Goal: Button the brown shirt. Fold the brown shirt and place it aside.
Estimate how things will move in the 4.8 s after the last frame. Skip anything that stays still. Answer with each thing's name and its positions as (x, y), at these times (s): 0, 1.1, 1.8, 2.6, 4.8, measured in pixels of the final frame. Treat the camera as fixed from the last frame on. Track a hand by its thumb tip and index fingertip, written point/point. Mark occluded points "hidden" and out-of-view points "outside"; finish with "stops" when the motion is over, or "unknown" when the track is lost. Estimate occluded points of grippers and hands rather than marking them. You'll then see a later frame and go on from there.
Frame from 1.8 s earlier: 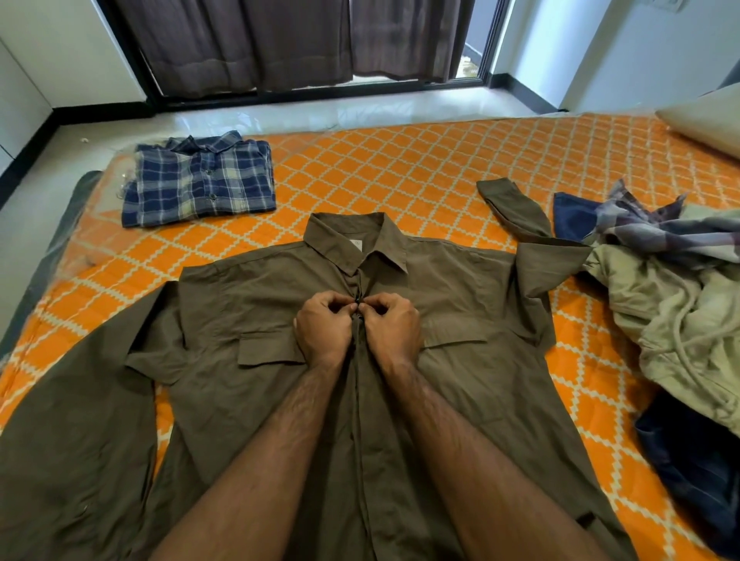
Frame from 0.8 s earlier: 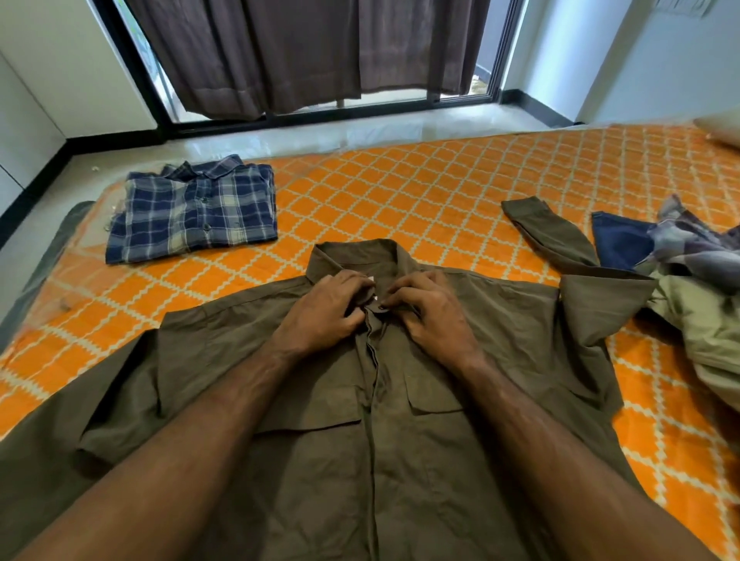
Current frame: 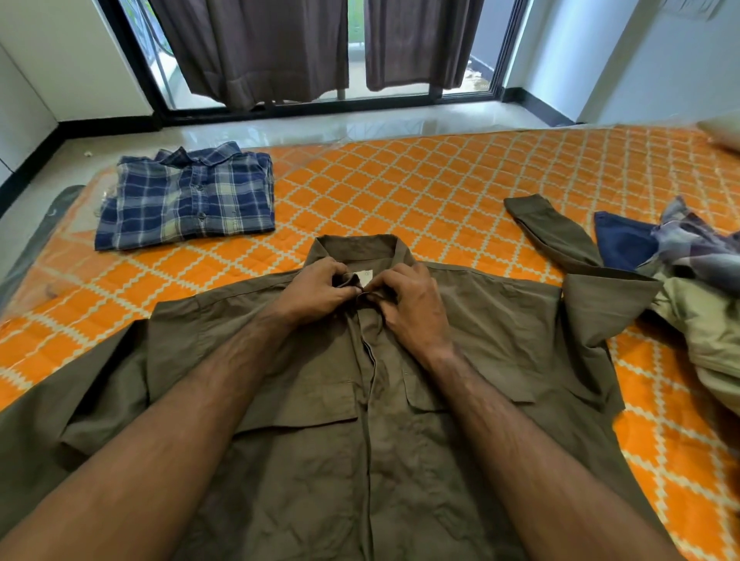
brown long-sleeved shirt: (364, 434) (362, 433) (351, 508) hidden (421, 520)
left hand: (360, 288)/(349, 292) (351, 305)/(355, 267) (191, 250)/(219, 238) unknown
right hand: (371, 295)/(369, 291) (367, 297)/(380, 274) (281, 373)/(291, 355) unknown

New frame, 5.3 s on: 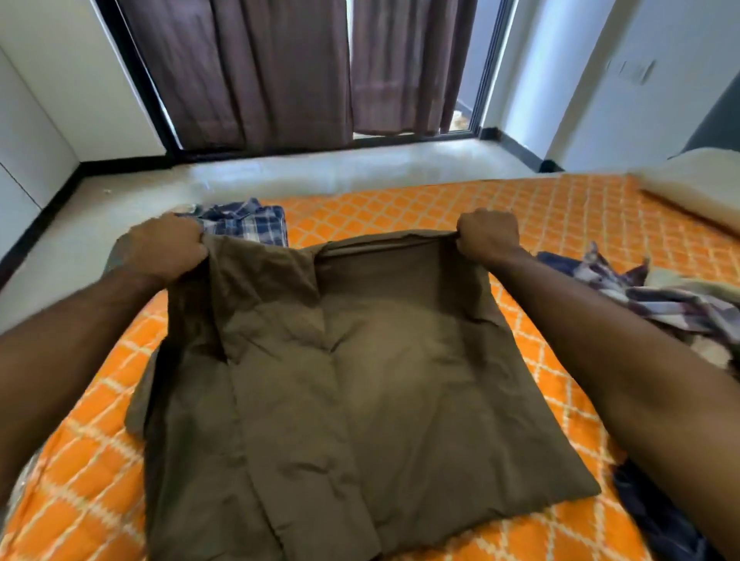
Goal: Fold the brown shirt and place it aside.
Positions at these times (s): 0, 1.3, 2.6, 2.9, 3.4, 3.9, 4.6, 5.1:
brown long-sleeved shirt: (358, 387) (356, 441) (356, 440) (356, 430) (349, 479) (351, 496) (356, 517) (355, 499)
left hand: (200, 244)/(193, 251) outside/(268, 511) (232, 468)/(244, 450) (215, 407)/(232, 400) (206, 553)/outside outside outside/(229, 554) outside/(240, 532)
right hand: (466, 239)/(467, 232) outside (324, 528)/(336, 505) (330, 476)/(320, 455) outside outside outside outside

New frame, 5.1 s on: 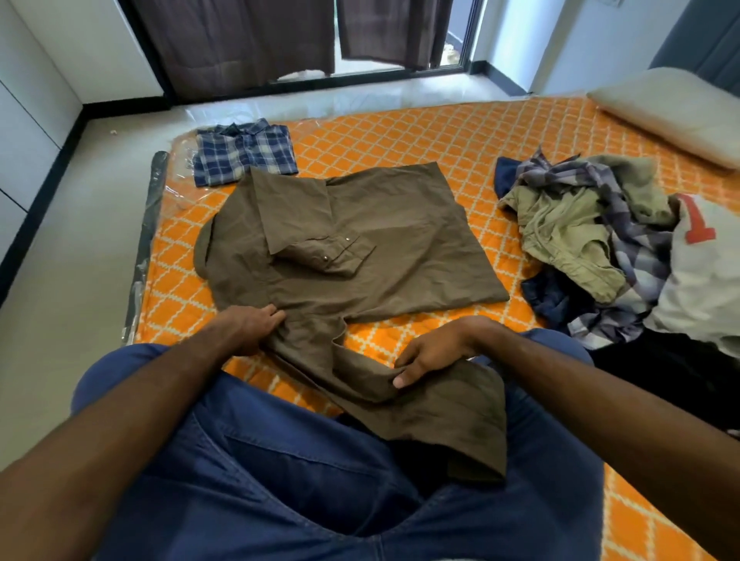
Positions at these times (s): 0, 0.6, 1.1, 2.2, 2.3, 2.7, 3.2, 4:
brown long-sleeved shirt: (353, 266) (349, 259) (335, 260) (345, 252) (347, 248) (354, 252) (352, 257) (353, 225)
left hand: (261, 339)/(284, 307) (289, 286)/(290, 273) (287, 311)/(301, 251) (342, 304)/(338, 282) (369, 312)/(357, 291) (334, 313)/(345, 299) (273, 338)/(303, 308) (242, 237)/(248, 247)
right hand: (392, 381)/(401, 387) (384, 284)/(380, 263) (332, 237)/(326, 236) (466, 316)/(445, 281) (469, 304)/(450, 286) (476, 317)/(469, 298) (485, 304)/(476, 299) (497, 250)/(488, 254)

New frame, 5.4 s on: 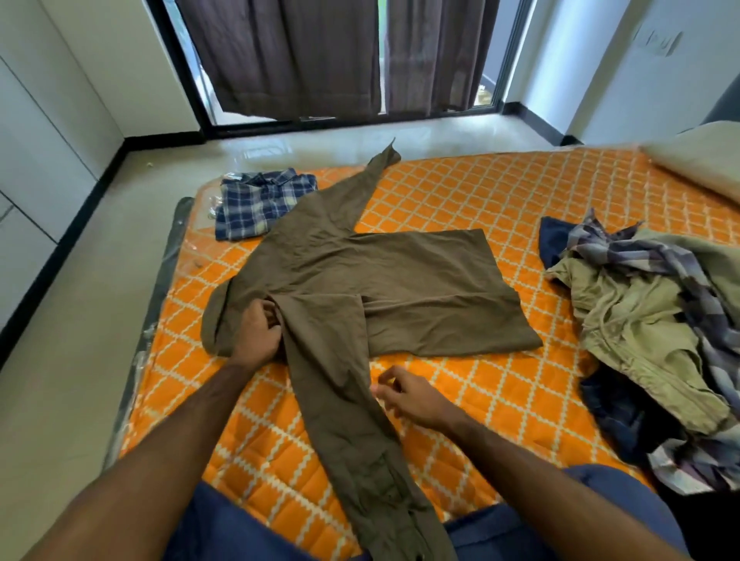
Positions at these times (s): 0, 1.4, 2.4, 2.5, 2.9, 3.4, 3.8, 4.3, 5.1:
left hand: (277, 328)/(271, 313) (272, 321)/(270, 314) (282, 307)/(275, 308) (278, 308)/(266, 309) (372, 331)/(397, 319) (347, 281)/(339, 281) (341, 272)/(334, 278) (353, 336)/(353, 305) (296, 307)/(284, 305)
right hand: (371, 391)/(379, 387) (400, 357)/(403, 364) (367, 336)/(382, 341) (387, 376)/(404, 380) (443, 438)/(439, 423) (505, 339)/(498, 332) (494, 295)/(496, 287) (442, 343)/(451, 309) (342, 282)/(352, 277)

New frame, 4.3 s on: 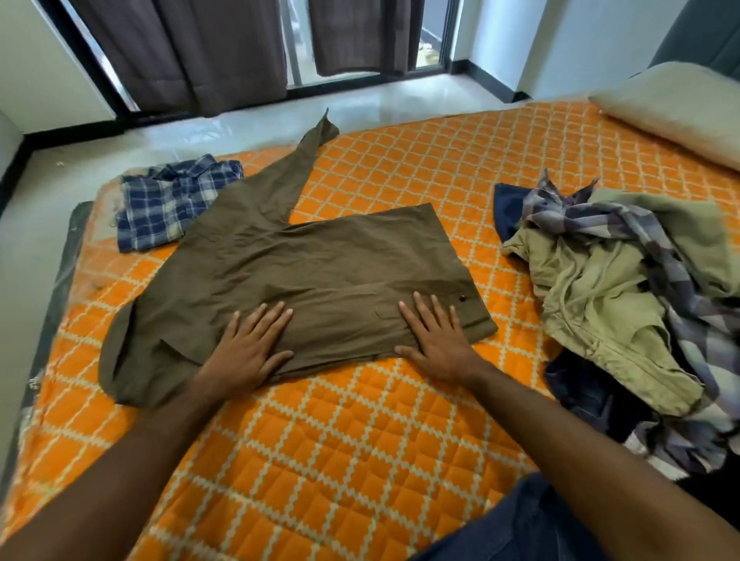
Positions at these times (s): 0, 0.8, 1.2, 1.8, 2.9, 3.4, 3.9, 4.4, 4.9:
brown long-sleeved shirt: (301, 301) (298, 302) (289, 309) (286, 304) (286, 298) (299, 297) (301, 341) (301, 394) (311, 383)
left hand: (290, 350)/(289, 313) (217, 326)/(203, 325) (199, 328)/(170, 325) (159, 338)/(159, 334) (265, 317)/(266, 287) (258, 381)/(279, 333) (234, 423)/(282, 377) (232, 494)/(267, 434) (327, 401)/(326, 364)
right hand: (393, 345)/(401, 302) (271, 289)/(285, 279) (256, 293)/(272, 294) (273, 283)/(284, 288) (288, 350)/(292, 297) (419, 349)/(398, 305) (442, 388)/(402, 357) (463, 456)/(424, 402) (402, 380)/(405, 338)

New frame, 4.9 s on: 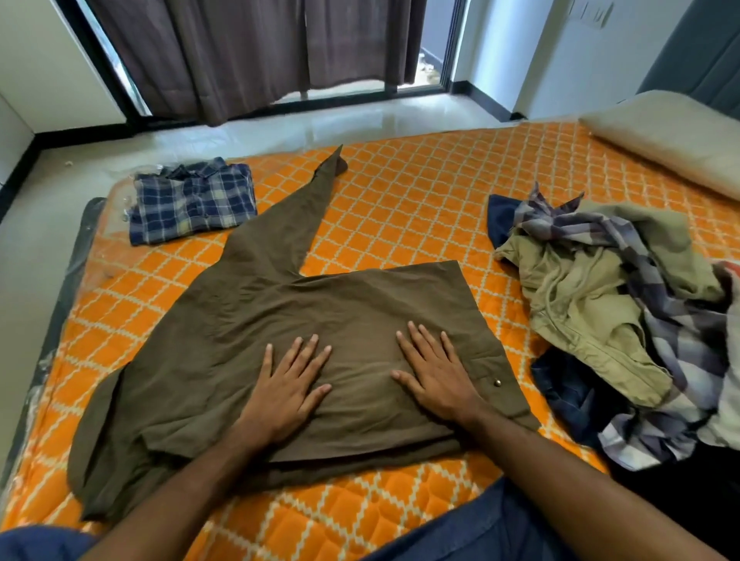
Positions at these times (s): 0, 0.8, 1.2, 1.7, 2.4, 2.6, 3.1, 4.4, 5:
brown long-sleeved shirt: (312, 370) (320, 372) (312, 381) (314, 395) (288, 405) (288, 405) (297, 401) (300, 395) (303, 402)
left hand: (326, 387)/(326, 355) (282, 274)/(282, 267) (282, 283)/(277, 287) (285, 358)/(299, 335) (221, 341)/(214, 341) (206, 338)/(200, 359) (232, 349)/(220, 357) (266, 375)/(274, 351) (291, 370)/(283, 352)
right hand: (398, 369)/(401, 332) (432, 267)/(433, 261) (470, 292)/(454, 282) (461, 342)/(449, 328) (287, 294)/(242, 275) (302, 280)/(285, 276) (342, 290)/(323, 280) (417, 309)/(409, 300) (441, 375)/(423, 336)

